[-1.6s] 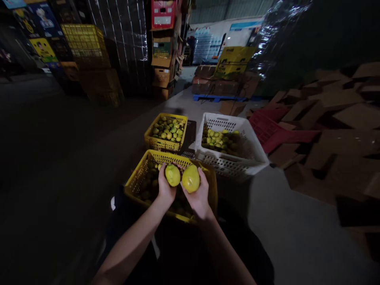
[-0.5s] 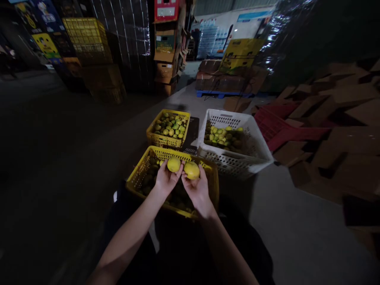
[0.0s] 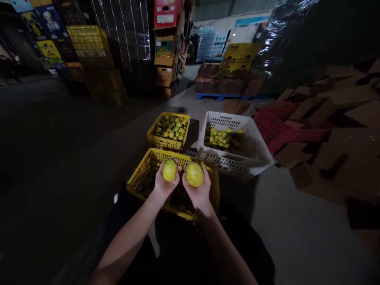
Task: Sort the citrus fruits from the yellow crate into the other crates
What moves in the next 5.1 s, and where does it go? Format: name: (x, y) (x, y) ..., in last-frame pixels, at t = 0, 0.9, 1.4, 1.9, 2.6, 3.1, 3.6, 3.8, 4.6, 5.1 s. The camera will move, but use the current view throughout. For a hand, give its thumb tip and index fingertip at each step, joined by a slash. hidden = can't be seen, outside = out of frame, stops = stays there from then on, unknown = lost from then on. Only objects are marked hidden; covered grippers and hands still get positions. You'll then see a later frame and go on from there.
small yellow-green citrus fruit: (170, 170) (169, 187) (169, 170) (171, 170) (169, 171) (166, 173) (162, 173) (161, 172) (163, 170) (160, 168)
large glossy yellow citrus fruit: (195, 175) (194, 189) (186, 175) (192, 175) (190, 172) (190, 177) (187, 178) (187, 181) (185, 177) (194, 181)
left hand: (167, 161)/(172, 156) (173, 171)/(173, 181) (168, 162)/(174, 166) (167, 162)/(176, 163) (164, 159)/(171, 162) (165, 161)/(169, 163) (157, 163)/(159, 164) (157, 165)/(161, 163) (157, 165)/(164, 163) (155, 157)/(165, 160)
right hand: (200, 165)/(197, 164) (197, 173)/(194, 178) (190, 169)/(189, 167) (195, 165)/(192, 166) (196, 164)/(192, 164) (192, 167)/(189, 167) (190, 168)/(188, 168) (189, 169)/(183, 171) (188, 169)/(184, 170) (201, 166)/(191, 169)

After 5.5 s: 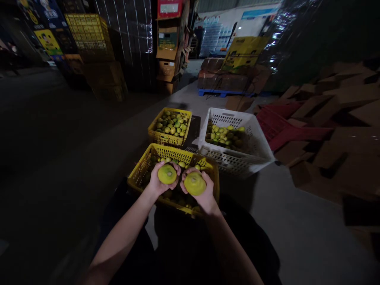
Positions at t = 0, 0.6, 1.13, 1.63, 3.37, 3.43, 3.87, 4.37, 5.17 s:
small yellow-green citrus fruit: (167, 174) (167, 165) (163, 164) (170, 176) hidden hidden hidden hidden hidden
large glossy yellow citrus fruit: (195, 184) (193, 170) (195, 171) (217, 179) (221, 127) stops
left hand: (165, 157)/(173, 169) (162, 157)/(174, 161) (161, 156)/(169, 161) (171, 165)/(175, 170) (157, 188)/(155, 187) (157, 189)/(155, 188) (162, 193)/(159, 191) (160, 181)/(158, 179) (176, 172)/(178, 167)
right hand: (202, 172)/(189, 173) (197, 161)/(192, 162) (201, 161)/(191, 162) (219, 169)/(214, 166) unknown

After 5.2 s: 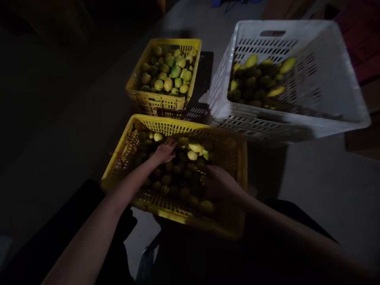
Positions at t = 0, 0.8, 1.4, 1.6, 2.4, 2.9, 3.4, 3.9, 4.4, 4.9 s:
small yellow citrus fruit: hidden hidden hidden hidden hidden hidden hidden (127, 104) (160, 215) (163, 243)
large blemished yellow citrus fruit: hidden hidden hidden hidden hidden (192, 156) (200, 153) hidden (228, 191) (250, 217)
left hand: (174, 153)/(177, 145) (194, 157)/(202, 150) (172, 167)/(171, 164) (178, 162)/(177, 157) (148, 165)/(147, 163) (159, 160)/(160, 155) (161, 162)/(162, 155) (163, 140)/(141, 98) (177, 244)/(162, 188) (164, 248)/(173, 226)
right hand: (205, 180)/(202, 178) (202, 161)/(205, 156) (191, 171)/(192, 163) (187, 163)/(187, 158) (189, 158)/(188, 154) (192, 163)/(192, 153) unknown

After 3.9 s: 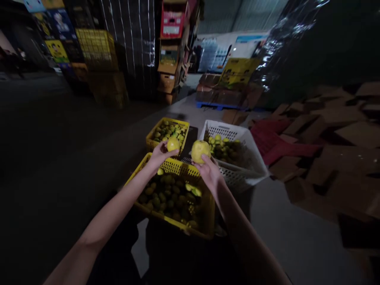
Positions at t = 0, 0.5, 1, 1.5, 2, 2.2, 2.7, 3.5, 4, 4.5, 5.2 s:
small yellow citrus fruit: (173, 145) (176, 173) (179, 173) (176, 170) (177, 168) (177, 169) (172, 169) (169, 171) (169, 179) (170, 185) (170, 175)
large blemished yellow citrus fruit: (201, 152) (193, 169) (198, 174) (199, 172) (193, 177) (193, 178) (192, 177) (192, 184) (193, 189) (192, 191) (193, 182)
left hand: (181, 152)/(174, 144) (180, 181)/(177, 166) (178, 178)/(182, 166) (180, 175)/(176, 166) (174, 163)/(177, 167) (174, 164)/(178, 168) (167, 167)/(175, 166) (167, 162)/(174, 167) (171, 166)/(175, 173) (172, 169)/(178, 177) (167, 169)/(174, 171)
right hand: (199, 155)/(198, 151) (186, 175)/(194, 164) (192, 179)/(203, 166) (198, 171)/(197, 169) (197, 169)/(191, 173) (197, 170)/(191, 174) (195, 173)/(191, 172) (198, 171)/(186, 176) (196, 173)/(188, 179) (196, 174)/(190, 180) (197, 174)/(190, 176)

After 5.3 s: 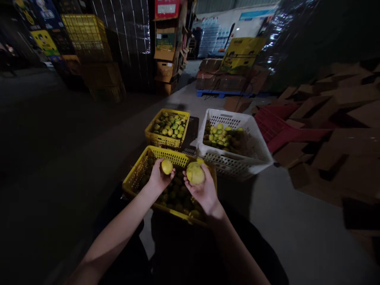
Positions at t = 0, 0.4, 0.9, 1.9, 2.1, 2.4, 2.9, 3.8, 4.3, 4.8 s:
small yellow citrus fruit: (167, 166) (169, 166) (173, 174) (174, 161) (172, 159) (167, 163) hidden hidden hidden hidden
large blemished yellow citrus fruit: (195, 173) (196, 175) (195, 173) (194, 166) (193, 166) (198, 171) (225, 179) hidden hidden hidden
left hand: (164, 159)/(168, 161) (167, 160)/(171, 158) (172, 164)/(180, 168) (179, 167)/(174, 155) (170, 160)/(170, 153) (164, 156)/(172, 155) (176, 194)/(172, 189) unknown
right hand: (199, 165)/(193, 166) (199, 168)/(196, 167) (199, 167)/(193, 168) (189, 170)/(201, 160) (201, 166)/(197, 161) (208, 163)/(194, 162) (235, 169)/(228, 167) unknown

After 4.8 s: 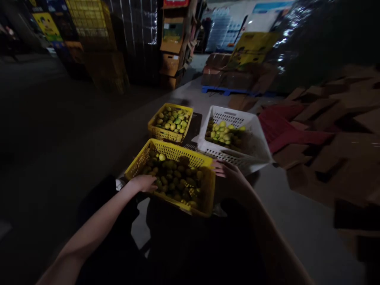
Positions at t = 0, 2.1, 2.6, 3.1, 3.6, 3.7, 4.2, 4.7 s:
green-yellow citrus fruit: hidden (218, 169) (221, 194) (227, 190) (206, 173) (205, 167) (193, 162) (178, 172)
pale yellow citrus fruit: hidden hidden hidden hidden (170, 145) (170, 152) (173, 160) (165, 158)
left hand: (156, 189)/(156, 184) (159, 179)/(162, 179) unknown
right hand: (215, 166)/(214, 164) (220, 166)/(216, 161) (223, 184)/(218, 183) (231, 183)/(223, 181) (209, 171)/(207, 167) (208, 165)/(206, 163) (191, 160)/(192, 158) (177, 171)/(177, 166)

